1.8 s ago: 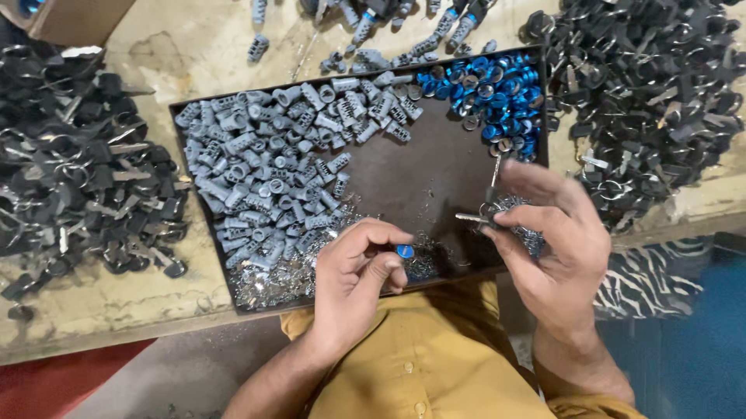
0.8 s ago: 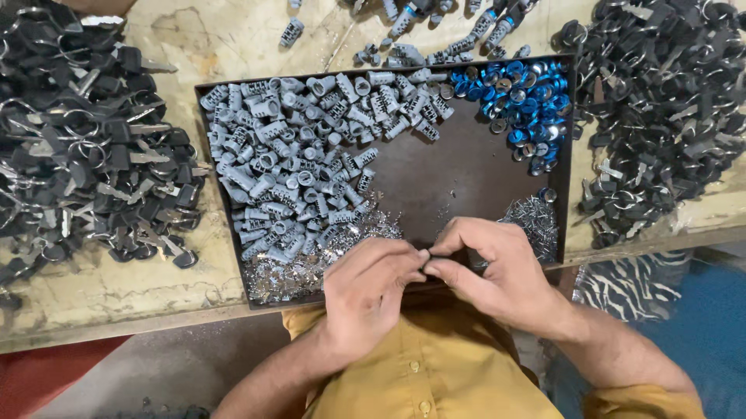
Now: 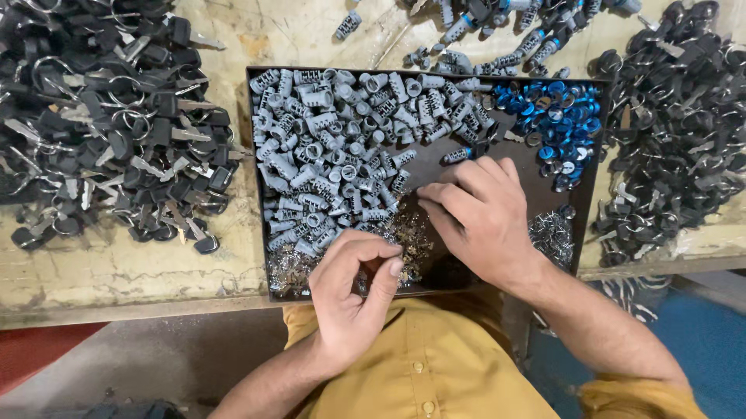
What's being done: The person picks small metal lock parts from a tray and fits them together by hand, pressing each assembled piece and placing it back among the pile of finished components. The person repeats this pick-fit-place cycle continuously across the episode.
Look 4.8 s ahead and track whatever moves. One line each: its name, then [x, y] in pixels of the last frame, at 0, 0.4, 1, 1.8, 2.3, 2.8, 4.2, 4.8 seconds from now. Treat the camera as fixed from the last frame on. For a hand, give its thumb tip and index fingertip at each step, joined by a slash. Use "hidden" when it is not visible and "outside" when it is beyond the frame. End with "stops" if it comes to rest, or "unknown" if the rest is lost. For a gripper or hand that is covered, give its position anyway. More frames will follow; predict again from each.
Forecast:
small metal lock wafers: [396, 253] [415, 257] [401, 270] hidden hidden [459, 273] [466, 270] [466, 269]
left hand: [396, 258]/[390, 250] [406, 265]/[401, 259] [390, 272]/[386, 256] [421, 275]/[414, 278] [437, 266]/[433, 268] [450, 273]/[445, 273] [459, 271]/[455, 275] [459, 271]/[455, 275]
right hand: [425, 209]/[426, 197] [428, 246]/[432, 239] [428, 267]/[437, 263] [488, 209]/[487, 194] [478, 256]/[475, 250] [466, 275]/[468, 268] [491, 270]/[497, 265] [489, 266]/[495, 258]

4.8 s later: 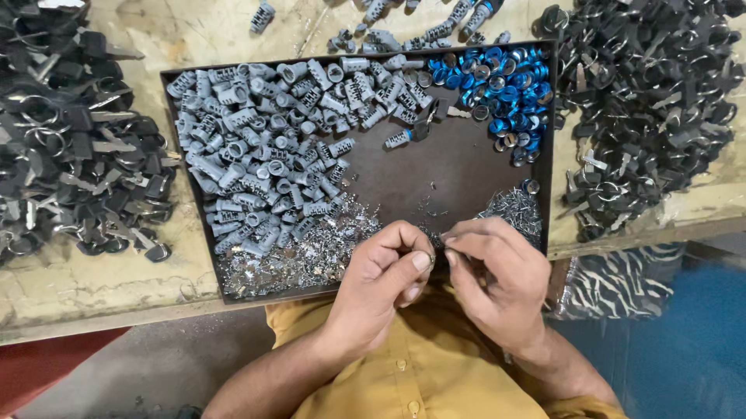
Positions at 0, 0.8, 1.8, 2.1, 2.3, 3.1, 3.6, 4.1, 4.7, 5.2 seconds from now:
small metal lock wafers: [432, 256] [429, 255] [423, 254] [423, 254] [427, 253] [416, 255] [409, 256] hidden hidden hidden
grey slotted lock barrel: hidden hidden hidden hidden hidden [377, 204] [422, 243] [422, 260] [416, 274] [416, 269]
left hand: [425, 258]/[422, 263] [419, 252]/[421, 255] [421, 255]/[416, 255] [418, 258]/[413, 257] [421, 259]/[415, 261] [365, 255]/[360, 256] [402, 259]/[395, 264] [403, 265]/[392, 267] [409, 281]/[387, 277] [403, 269]/[402, 263]
right hand: [455, 251]/[458, 242] [436, 259]/[445, 252] [430, 258]/[434, 252] [429, 256]/[434, 250] [427, 261]/[440, 249] [393, 210]/[376, 182] [431, 253]/[429, 230] [437, 257]/[415, 241] [433, 268]/[410, 254] [415, 283]/[422, 255]

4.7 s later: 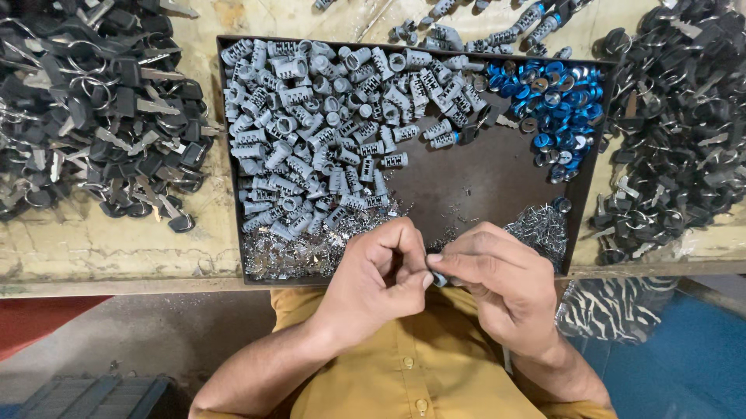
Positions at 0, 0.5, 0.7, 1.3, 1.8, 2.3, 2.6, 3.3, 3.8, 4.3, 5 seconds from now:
grey lock cylinder with blue cap: [444, 140] [444, 140] [444, 140] [444, 140] [444, 140] [444, 140] [461, 184] [447, 267] [447, 283] [447, 298] hidden
black-headed keys on a ring: [480, 123] [480, 123] [480, 123] [480, 123] [480, 123] [480, 123] [465, 215] [459, 290] [451, 260] [444, 258] [462, 256]
grey slotted lock barrel: [438, 277] [439, 271] [422, 265] [438, 262] [434, 269] [404, 240] [405, 241] [420, 272] [417, 258] [408, 255] [424, 271]
blue metal lock cap: hidden hidden hidden [499, 214] [441, 268] [408, 237] [408, 238] [426, 271] [426, 259] [420, 256] [432, 270]
left hand: [428, 283]/[408, 276] [426, 271]/[427, 264] [414, 265]/[410, 259] [439, 272]/[434, 263] [440, 272]/[429, 257] [404, 245]/[408, 231] [405, 243]/[410, 232] [410, 271]/[429, 253] [421, 265]/[424, 246] [414, 254]/[411, 244] [421, 265]/[431, 267]
right hand: [456, 273]/[439, 256] [435, 285]/[446, 259] [435, 273]/[450, 244] [516, 219]/[516, 210] [450, 292]/[451, 260] [492, 165]/[506, 125] [456, 234]/[465, 200] [465, 298]/[457, 279] [448, 265]/[429, 214] [443, 256]/[426, 219] [406, 292]/[444, 256]

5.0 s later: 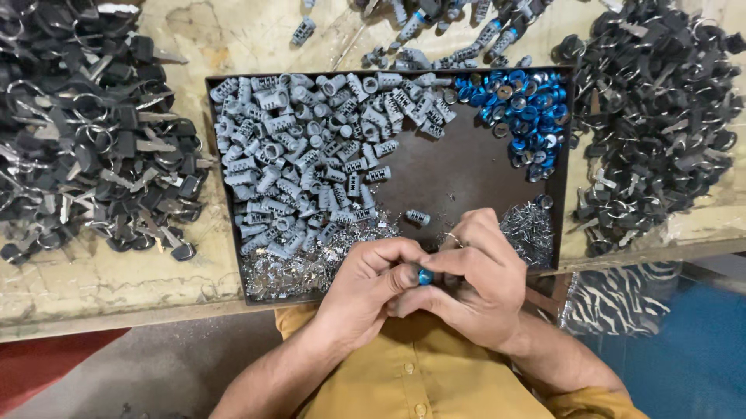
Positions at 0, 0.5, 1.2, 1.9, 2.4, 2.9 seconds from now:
black-headed keys on a ring: [450, 258] [437, 292] hidden hidden hidden hidden
small metal lock wafers: hidden hidden [378, 271] [358, 265] [379, 275] [409, 284]
left hand: [414, 271]/[425, 273] [396, 281]/[411, 271] [372, 271]/[372, 253] [350, 264]/[352, 261] [377, 279]/[366, 269] [397, 289]/[399, 288]
right hand: [402, 299]/[434, 260] [426, 293]/[413, 243] [464, 191]/[487, 70] [387, 250]/[375, 241] [391, 275]/[386, 252] [405, 287]/[418, 278]

